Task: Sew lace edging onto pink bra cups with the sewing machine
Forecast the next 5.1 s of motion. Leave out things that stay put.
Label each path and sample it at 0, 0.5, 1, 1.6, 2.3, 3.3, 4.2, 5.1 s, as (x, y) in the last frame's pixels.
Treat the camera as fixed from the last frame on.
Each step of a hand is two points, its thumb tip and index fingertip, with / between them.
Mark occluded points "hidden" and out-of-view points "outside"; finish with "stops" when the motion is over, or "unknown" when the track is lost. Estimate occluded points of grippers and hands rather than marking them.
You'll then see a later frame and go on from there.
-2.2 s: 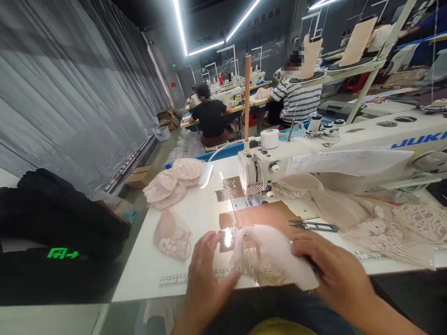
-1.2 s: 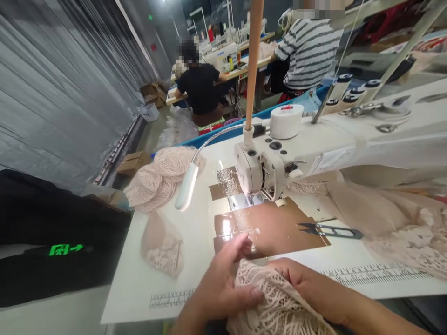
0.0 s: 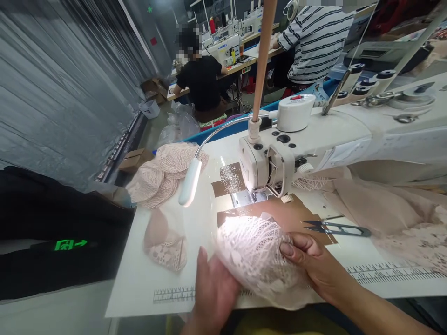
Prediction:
pink lace bra cup: (261, 259) (250, 260) (252, 291) (258, 292) (264, 290) (239, 217) (236, 209) (210, 221)
left hand: (211, 245)/(243, 238) (252, 302)/(252, 321) (245, 291)/(246, 266) (245, 274)/(245, 277) (256, 272)/(250, 268) (265, 226)/(265, 231) (252, 206)/(258, 205) (189, 216)/(187, 205)
right hand: (277, 247)/(276, 258) (269, 235)/(270, 243) (247, 273)/(255, 285) (246, 262)/(257, 273) (255, 256)/(264, 266) (274, 218)/(269, 225) (278, 211)/(261, 208) (267, 211)/(255, 209)

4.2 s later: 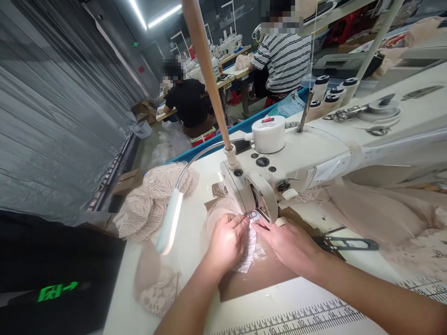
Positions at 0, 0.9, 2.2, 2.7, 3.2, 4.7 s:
pink lace bra cup: (232, 233) (208, 248) (196, 263) (156, 278) (156, 275) (156, 275)
pink lace bra cup: (156, 279) (156, 279) (281, 276) (278, 298) (274, 320) (259, 313)
left hand: (247, 228)/(254, 225) (181, 249)/(178, 235) (224, 324)/(223, 291) (185, 311)/(176, 276) outside (220, 324)/(217, 285)
right hand: (276, 231)/(258, 228) (264, 232)/(253, 229) (282, 333)/(257, 275) unknown

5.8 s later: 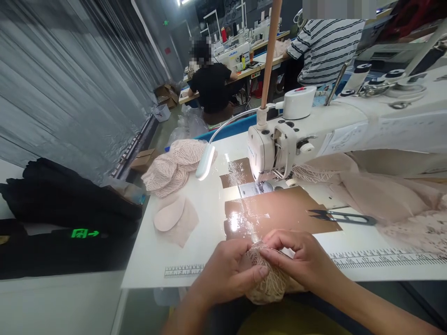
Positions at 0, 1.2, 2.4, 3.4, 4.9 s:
pink lace bra cup: (267, 275) (284, 260) (286, 257) (241, 202) (243, 193)
left hand: (265, 270)/(257, 264) (269, 239)/(270, 245) (270, 245)/(267, 245) (269, 209)/(273, 217) (263, 197)/(260, 195)
right hand: (262, 248)/(271, 261) (269, 229)/(278, 238) (266, 225)/(274, 236) (282, 201)/(272, 206) (286, 204)/(267, 198)

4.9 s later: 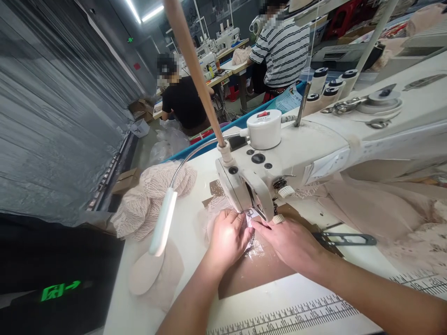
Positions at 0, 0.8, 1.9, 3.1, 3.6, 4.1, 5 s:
pink lace bra cup: (229, 223) (252, 286) (241, 257) (231, 253) (231, 254) (231, 252) (227, 243)
left hand: (251, 227)/(248, 223) (251, 271)/(251, 247) (238, 244)/(248, 219) (254, 265)/(266, 255) (254, 264)/(266, 254) (250, 259)/(258, 235) (238, 238)/(250, 221)
right hand: (277, 231)/(256, 225) (270, 238)/(258, 239) (271, 229)/(253, 222) (297, 266)/(270, 262) (287, 260)/(272, 261) (285, 254)/(278, 261) (274, 241)/(267, 246)

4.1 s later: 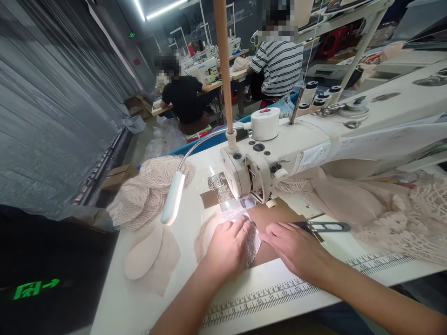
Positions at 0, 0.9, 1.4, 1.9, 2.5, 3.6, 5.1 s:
pink lace bra cup: (227, 238) (223, 231) (221, 219) (218, 212) (217, 214) (231, 240) (229, 234)
left hand: (245, 243)/(252, 223) (234, 227)/(246, 211) (238, 225)/(249, 216) (234, 215)/(246, 209) (233, 215)/(244, 207) (246, 230)/(249, 219) (225, 223)/(224, 215)
right hand: (276, 239)/(269, 246) (266, 229)/(260, 234) (264, 223)/(253, 224) (260, 215)/(247, 215) (259, 213)/(247, 216) (264, 210)/(253, 212) (259, 240)/(259, 247)

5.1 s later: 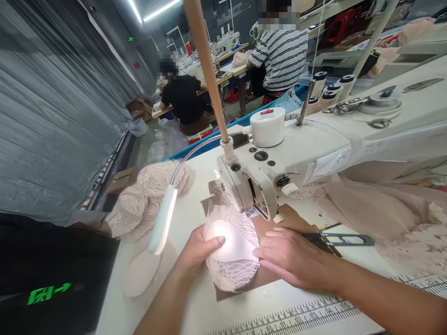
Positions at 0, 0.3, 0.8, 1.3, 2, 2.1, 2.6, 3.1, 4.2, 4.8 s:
pink lace bra cup: (232, 248) (232, 249) (233, 250) (231, 243) (229, 236) (228, 235) (225, 230) (226, 231) (224, 227) (223, 228)
left hand: (226, 238)/(226, 226) (228, 239)/(228, 230) (230, 239)/(231, 228) (225, 231)/(225, 222) (224, 226)/(222, 217) (222, 226)/(221, 215) (218, 226)/(216, 214) (216, 236)/(211, 243) (249, 233)/(253, 222) (250, 242)/(253, 225)
right hand: (266, 256)/(265, 263) (278, 237)/(268, 244) (273, 235)/(263, 242) (269, 230)/(253, 226) (271, 229)/(252, 227) (270, 228)/(251, 224) (266, 236)/(254, 238) (269, 228)/(253, 227) (269, 235)/(254, 235) (270, 228)/(252, 225)

